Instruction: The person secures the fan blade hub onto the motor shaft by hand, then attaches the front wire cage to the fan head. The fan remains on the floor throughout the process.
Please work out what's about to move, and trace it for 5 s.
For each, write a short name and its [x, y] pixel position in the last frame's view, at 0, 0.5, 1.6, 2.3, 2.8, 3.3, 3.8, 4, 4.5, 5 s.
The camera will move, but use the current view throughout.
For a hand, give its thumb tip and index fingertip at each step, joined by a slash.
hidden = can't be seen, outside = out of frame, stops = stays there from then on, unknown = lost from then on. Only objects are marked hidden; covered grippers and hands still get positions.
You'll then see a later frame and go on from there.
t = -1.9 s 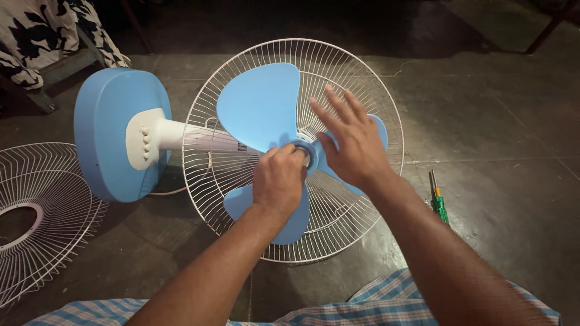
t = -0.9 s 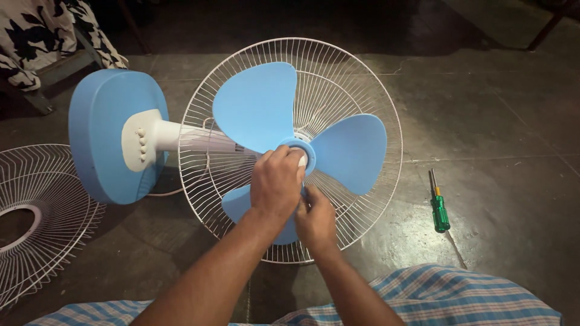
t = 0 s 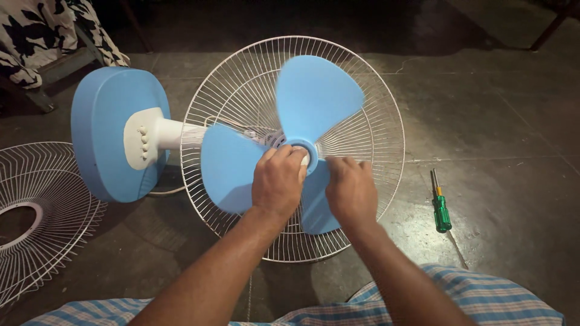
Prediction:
right hand: [336, 168]/[328, 158] [309, 194]/[311, 189] [337, 166]/[327, 153] [324, 187]/[323, 173] [317, 192]/[320, 179] [306, 141]/[298, 108] [310, 145]/[306, 135] [310, 147]/[308, 138] [325, 174]/[318, 157] [317, 191]/[316, 177]

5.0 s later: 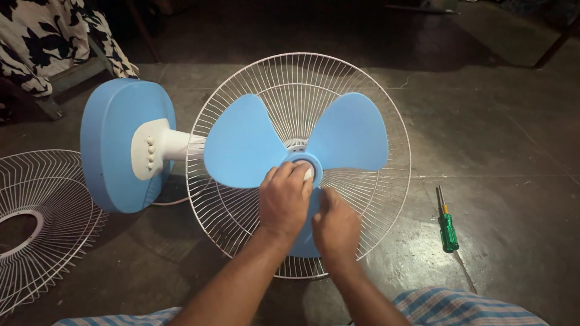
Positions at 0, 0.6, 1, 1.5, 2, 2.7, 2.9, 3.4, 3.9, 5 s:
blue and white table fan: [231, 155] [231, 155] [231, 155] [238, 153] [234, 153] [219, 155] stops
blue three-blade fan propeller: [302, 169] [301, 168] [304, 167] [305, 164] [299, 161] [285, 163] stops
white wire front cage: [16, 233] [16, 233] [16, 233] [16, 233] [16, 233] [16, 233] [16, 233] [16, 233] [20, 232] outside
white blade hub cap: [304, 171] [302, 171] [304, 169] [306, 165] [300, 163] [285, 165] stops
left hand: [311, 180]/[307, 168] [312, 183]/[302, 163] [213, 202]/[170, 181] [212, 201]/[210, 189] [218, 201]/[206, 196] [71, 245]/outside [94, 259]/[50, 258] [27, 243]/outside [2, 273]/[13, 306] outside
right hand: [322, 206]/[322, 192] [315, 207]/[323, 188] [386, 209]/[417, 192] [385, 223]/[398, 204] [381, 215]/[395, 193] [376, 213]/[410, 189] [326, 221]/[348, 190] [107, 260]/[73, 214] [96, 267]/[53, 241] [42, 243]/[70, 180]

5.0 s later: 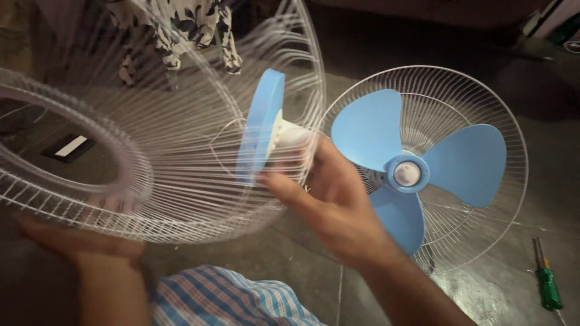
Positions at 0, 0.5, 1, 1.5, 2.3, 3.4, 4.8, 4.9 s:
white wire front cage: [100, 127] [272, 136] [372, 160] [381, 169] [390, 167] stops
left hand: [8, 210]/[69, 184] [139, 142]/[165, 154] [270, 170]/[261, 176] [312, 188]/[296, 193] [334, 196]/[297, 197] [339, 197]/[289, 195] stops
right hand: [272, 179]/[271, 138] [412, 220]/[396, 203] [484, 219]/[475, 193] [484, 213]/[481, 194] [495, 209]/[509, 191] [472, 207]/[519, 185] [499, 200]/[524, 183] [484, 202]/[519, 181]

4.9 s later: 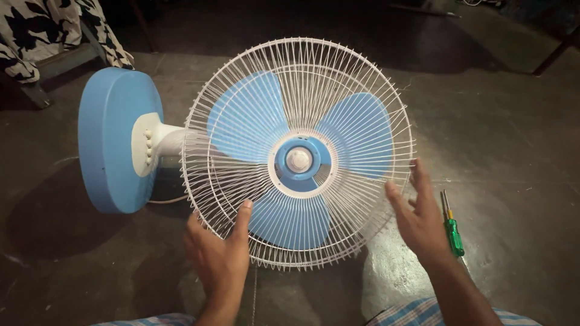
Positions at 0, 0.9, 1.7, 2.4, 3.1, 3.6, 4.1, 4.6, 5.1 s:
white wire front cage: [303, 162] [301, 163] [299, 163] [300, 160] [297, 159] [300, 161] [294, 161] [294, 162] [297, 184]
left hand: [247, 207]/[195, 212] [249, 202]/[221, 213] [244, 200]/[227, 200] [173, 178]/[104, 182] [130, 177]/[64, 180] [139, 182]/[113, 191] [138, 186]/[122, 192] [208, 187]/[166, 168] [244, 187]/[172, 189]
right hand: [388, 184]/[417, 156] [389, 184]/[419, 164] [385, 184]/[417, 170] [383, 183]/[418, 171] [371, 188]/[410, 170] [370, 191]/[401, 170] [369, 192]/[401, 172] [370, 190]/[400, 170] [383, 179]/[392, 167]

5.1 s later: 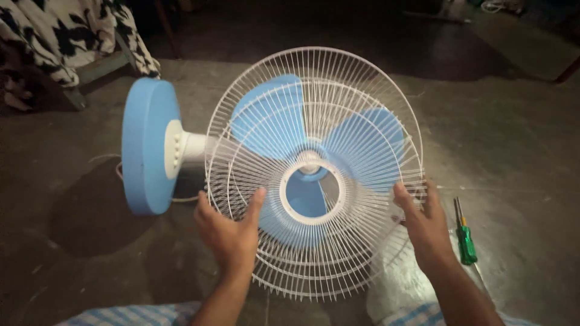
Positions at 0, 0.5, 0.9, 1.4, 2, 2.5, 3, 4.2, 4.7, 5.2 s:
blue and white table fan: [248, 152] [248, 152] [248, 152] [248, 152] [249, 160] [239, 152] [238, 150] [237, 150] [248, 144] [244, 126]
blue three-blade fan propeller: [309, 160] [309, 160] [309, 160] [309, 160] [311, 169] [281, 173] [280, 171] [283, 173] [318, 145] [288, 84]
white wire front cage: [312, 192] [314, 183] [310, 185] [312, 181] [315, 187] [276, 187] [277, 183] [280, 189] [326, 155] [310, 94]
white blade hub cap: [309, 162] [309, 162] [309, 162] [309, 162] [310, 169] [281, 173] [280, 171] [283, 174] [318, 146] [292, 80]
left hand: [260, 193]/[194, 192] [254, 193]/[226, 191] [254, 196]/[231, 194] [257, 198]/[234, 198] [258, 204]/[245, 217] [219, 183]/[210, 191] [218, 176]/[209, 181] [168, 138]/[124, 129] [178, 145]/[142, 151] [201, 184]/[194, 186]
right hand: [397, 190]/[407, 178] [407, 179]/[429, 158] [398, 182]/[419, 160] [404, 178]/[425, 156] [404, 186]/[406, 176] [360, 224]/[362, 217] [370, 225]/[362, 219] [356, 234]/[361, 227] [425, 193]/[414, 194] [473, 51]/[468, 37]

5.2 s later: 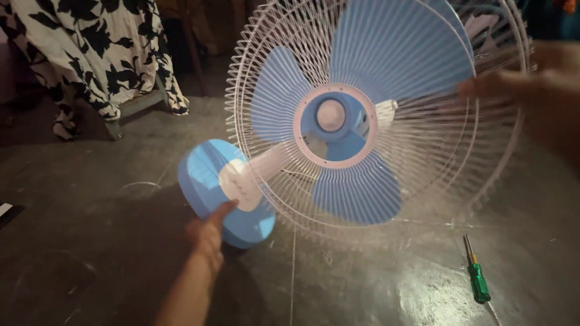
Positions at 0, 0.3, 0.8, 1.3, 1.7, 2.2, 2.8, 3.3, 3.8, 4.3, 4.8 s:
blue and white table fan: [293, 149] [279, 154] [252, 179] [232, 183] stops
blue three-blade fan propeller: [333, 118] [299, 118] [232, 169] [195, 173] stops
white wire front cage: [336, 126] [309, 132] [234, 193] [238, 183] [238, 187] [238, 195] [236, 203] [238, 217] [223, 224] [215, 162] [215, 173]
white blade hub cap: [330, 115] [298, 116] hidden hidden hidden [208, 182] [208, 182] [208, 182] [208, 182] hidden hidden
left hand: [233, 203]/[224, 206] [270, 236]/[265, 242] [249, 246]/[257, 272] [189, 226]/[223, 229] [181, 229]/[224, 222] [184, 234]/[230, 220] [183, 239]/[228, 218] [185, 239]/[218, 214] [169, 245]/[199, 219] [178, 219]/[220, 200] [173, 212]/[193, 187]
right hand: [473, 95]/[468, 83] [431, 44]/outside [292, 123]/[305, 61] [277, 145]/[297, 75] [278, 157]/[294, 46] [272, 176]/[300, 58] [275, 193]/[305, 67] [282, 227]/[315, 77] [277, 248]/[334, 83] [242, 132]/[288, 13] [234, 148]/[293, 7]

